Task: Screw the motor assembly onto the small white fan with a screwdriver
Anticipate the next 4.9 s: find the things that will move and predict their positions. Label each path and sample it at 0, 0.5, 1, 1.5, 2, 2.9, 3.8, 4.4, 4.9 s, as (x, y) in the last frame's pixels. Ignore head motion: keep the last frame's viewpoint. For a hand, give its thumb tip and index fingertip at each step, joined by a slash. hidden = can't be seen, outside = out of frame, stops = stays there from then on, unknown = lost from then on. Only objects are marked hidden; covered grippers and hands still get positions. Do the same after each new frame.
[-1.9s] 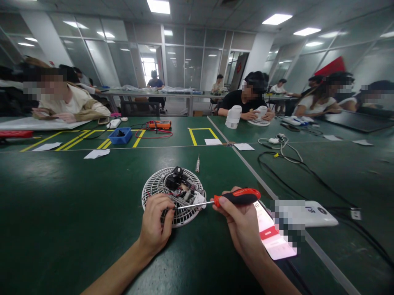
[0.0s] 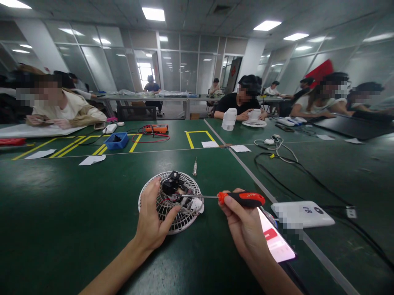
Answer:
small white fan with motor assembly: (170, 201) (165, 206) (164, 207) stops
left hand: (175, 205)/(159, 182) (172, 205)/(155, 183) (171, 207)/(154, 186) (172, 207)/(154, 185) (171, 209)/(174, 191) (174, 208)/(178, 193) (173, 209)/(178, 191) (173, 208)/(176, 192) (173, 210)/(178, 195)
right hand: (226, 196)/(234, 193) (227, 192)/(236, 194) (224, 192)/(233, 194) (225, 193)/(232, 192) (228, 190)/(231, 190) (227, 195)/(231, 201) (231, 196)/(230, 192) (227, 195)/(230, 192) (231, 198)/(233, 192)

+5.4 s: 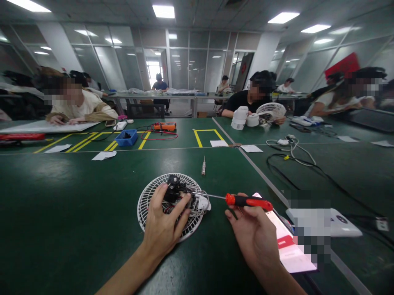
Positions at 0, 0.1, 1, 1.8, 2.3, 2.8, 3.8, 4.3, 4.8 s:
red and black screwdriver: (237, 201) (235, 198) (234, 199) (227, 200) (226, 200) (227, 199) (230, 204) (228, 200) (229, 200)
small white fan with motor assembly: (171, 206) (170, 205) (170, 206) (164, 212) stops
left hand: (181, 208)/(186, 195) (182, 208)/(186, 194) (180, 207)/(184, 193) (175, 198)/(176, 191) (173, 198)/(174, 192) (173, 199)/(171, 193) stops
right hand: (243, 201)/(243, 196) (238, 198)/(243, 201) (233, 194)/(234, 194) (230, 195)/(230, 194) (232, 196)/(236, 202) (233, 198)/(234, 192) (234, 193)/(234, 204) (231, 196)/(234, 198) (232, 202)/(240, 196)

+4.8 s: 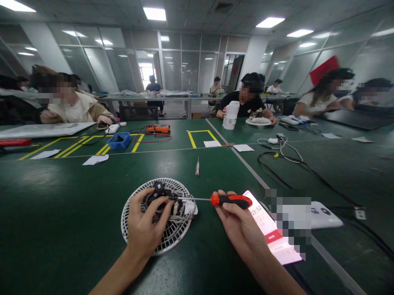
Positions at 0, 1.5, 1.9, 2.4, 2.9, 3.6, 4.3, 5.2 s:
left hand: (168, 202)/(166, 197) (168, 204)/(166, 198) (170, 206)/(171, 198) (172, 208)/(175, 199) (171, 208)/(174, 200) (170, 207)/(174, 193) (169, 205)/(171, 190) (166, 206)/(171, 192)
right hand: (224, 201)/(232, 194) (230, 199)/(233, 187) (227, 194)/(230, 192) (230, 190)/(231, 187) (228, 193)/(231, 190) (230, 197)/(236, 189) (227, 192)/(229, 189) (231, 190)/(233, 186)

